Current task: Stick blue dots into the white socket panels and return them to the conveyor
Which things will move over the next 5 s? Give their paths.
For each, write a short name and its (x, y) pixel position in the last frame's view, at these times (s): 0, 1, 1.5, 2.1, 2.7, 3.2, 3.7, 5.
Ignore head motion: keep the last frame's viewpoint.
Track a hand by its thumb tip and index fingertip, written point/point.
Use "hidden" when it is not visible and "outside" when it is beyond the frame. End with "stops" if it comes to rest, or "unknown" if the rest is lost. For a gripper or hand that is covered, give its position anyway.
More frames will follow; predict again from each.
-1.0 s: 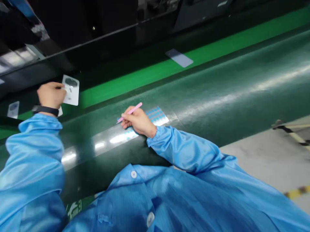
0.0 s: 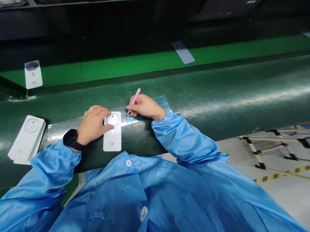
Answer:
pink tweezers: (134, 101) (131, 103) (131, 103) (131, 103) (130, 103) (133, 105) (134, 111) (134, 114)
white panel with round socket: (112, 131) (122, 134) stops
left hand: (112, 126)/(110, 116) (118, 128)/(117, 118) (118, 128)/(116, 118) (118, 128)/(116, 118) (118, 127)/(121, 123) stops
right hand: (126, 109)/(129, 109) (121, 111)/(125, 112) (121, 110)/(125, 112) (121, 111)/(124, 112) (121, 111)/(124, 112) (122, 112)/(126, 112) (121, 116)/(126, 118) (122, 117)/(127, 120)

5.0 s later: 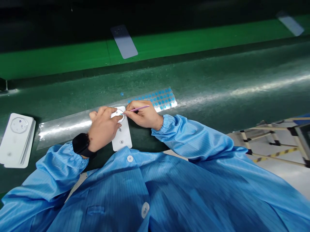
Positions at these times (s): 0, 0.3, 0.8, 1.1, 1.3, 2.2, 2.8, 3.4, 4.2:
pink tweezers: (137, 109) (137, 109) (144, 92) (145, 90) (144, 90) (141, 91) (138, 94) (133, 98) (130, 95)
white panel with round socket: (121, 129) (121, 129) (119, 128) (99, 101) (62, 54) (32, 45) stops
white panel with round socket: (124, 42) (124, 42) (124, 42) (124, 42) (124, 42) (96, 49) (97, 110) (117, 127) (119, 129)
small blue dot sticker: hidden hidden (118, 115) (95, 88) (50, 27) hidden hidden hidden hidden
left hand: (118, 123)/(121, 118) (117, 123)/(122, 118) (114, 121)/(115, 108) (91, 89)/(88, 70) (41, 4)/outside (96, 53)/(89, 40) (86, 108)/(89, 99) (110, 124)/(106, 114) (115, 128)/(114, 121)
right hand: (123, 113)/(129, 116) (124, 112)/(129, 116) (134, 92)/(137, 95) (136, 89)/(138, 92) (135, 89)/(136, 94) (130, 91)/(133, 93) (128, 100)/(133, 101) (125, 107)/(129, 106) (118, 104)/(123, 106)

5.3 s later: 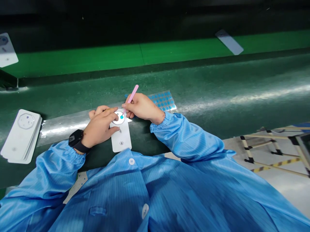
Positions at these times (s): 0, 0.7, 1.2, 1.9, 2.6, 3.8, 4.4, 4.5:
pink tweezers: (131, 97) (131, 98) (131, 98) (130, 99) (136, 108) (137, 109) (143, 95) (143, 95)
white panel with round socket: (121, 130) (120, 130) (121, 130) (121, 130) (122, 130) (121, 130) (80, 47) (74, 38)
small blue dot sticker: (122, 117) (121, 117) (122, 117) hidden hidden hidden (78, 30) (71, 23)
left hand: (117, 128)/(117, 123) (117, 127)/(119, 121) (117, 127)/(119, 123) (116, 127)/(121, 119) (117, 128)/(122, 120) (119, 129)/(121, 121) (79, 44)/(73, 19) (66, 24)/outside
right hand: (120, 106)/(125, 109) (121, 106)/(125, 109) (121, 106)/(124, 109) (121, 107)/(124, 108) (124, 113)/(128, 115) (124, 112)/(129, 114) (133, 97)/(136, 99) (133, 97)/(135, 99)

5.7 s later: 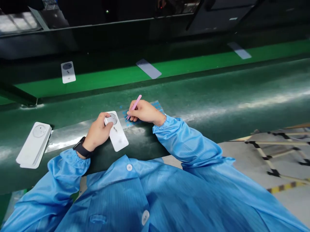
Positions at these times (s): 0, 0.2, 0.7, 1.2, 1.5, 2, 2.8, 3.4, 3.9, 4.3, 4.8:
pink tweezers: (134, 107) (134, 103) (133, 98) (133, 99) (133, 99) (129, 107) (129, 107) (128, 108) (128, 108) (130, 110) (130, 115)
small blue dot sticker: hidden hidden hidden hidden (125, 114) (119, 123) (119, 123) (119, 123) hidden hidden hidden
left hand: (111, 123)/(109, 117) (113, 127)/(111, 120) (113, 129)/(112, 114) (115, 130)/(117, 121) (115, 130)/(117, 121) (115, 130)/(117, 121) (115, 130)/(117, 120) (115, 130)/(117, 121) (114, 130)/(119, 126) stops
right hand: (127, 113)/(130, 113) (126, 111)/(129, 110) (125, 104)/(128, 103) (124, 106)/(128, 105) (123, 104)/(129, 103) (118, 114)/(123, 115) (119, 114)/(123, 115) (120, 114)/(123, 115) (120, 115)/(123, 115) (121, 116)/(124, 116) (121, 119)/(124, 121)

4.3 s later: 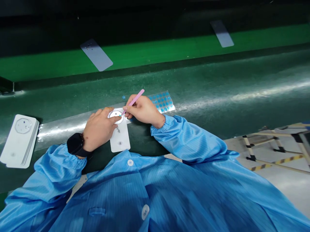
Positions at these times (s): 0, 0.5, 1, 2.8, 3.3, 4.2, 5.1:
pink tweezers: (134, 101) (133, 107) (135, 110) (140, 90) (137, 91) (133, 98) (131, 100)
white panel with round socket: (119, 130) (120, 130) (120, 130) (84, 54) stops
white panel with round socket: (96, 55) (96, 55) (96, 55) (34, 42) (69, 80) (117, 131) (117, 131)
left hand: (114, 124)/(120, 118) (114, 124)/(121, 119) (114, 124)/(120, 119) (21, 50)/outside unknown
right hand: (122, 108)/(126, 108) (122, 112)/(126, 115) (123, 114)/(127, 117) (127, 90)/(134, 93) (128, 100)/(132, 100) (121, 104)/(126, 106) (120, 107)/(123, 110)

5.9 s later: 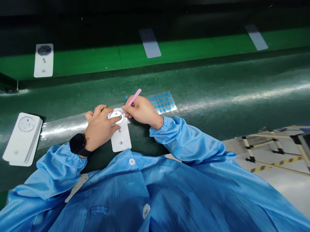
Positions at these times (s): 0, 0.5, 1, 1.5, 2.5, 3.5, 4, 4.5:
pink tweezers: (133, 100) (135, 103) (135, 107) (135, 109) (136, 108) (141, 99) (140, 95) (139, 95)
white panel with round socket: (120, 130) (120, 130) (120, 130) (120, 130) (120, 130) (120, 129) (64, 59) (47, 46)
white panel with round socket: (150, 43) (150, 43) (150, 43) (150, 43) (150, 43) (150, 43) (150, 43) (91, 37)
small blue dot sticker: (121, 116) (120, 116) hidden hidden hidden (119, 116) (58, 44) hidden
left hand: (117, 125)/(120, 120) (117, 125)/(121, 120) (117, 125)/(121, 120) (116, 125)/(121, 120) (117, 125)/(121, 120) (115, 125)/(115, 113) (62, 24)/(40, 15) (95, 61)/(89, 50)
right hand: (121, 108)/(125, 109) (123, 109)/(127, 110) (123, 112)/(126, 114) (122, 113)/(126, 116) (124, 113)/(127, 115) (126, 100)/(132, 102) (128, 96)/(132, 98) (126, 96)/(131, 98)

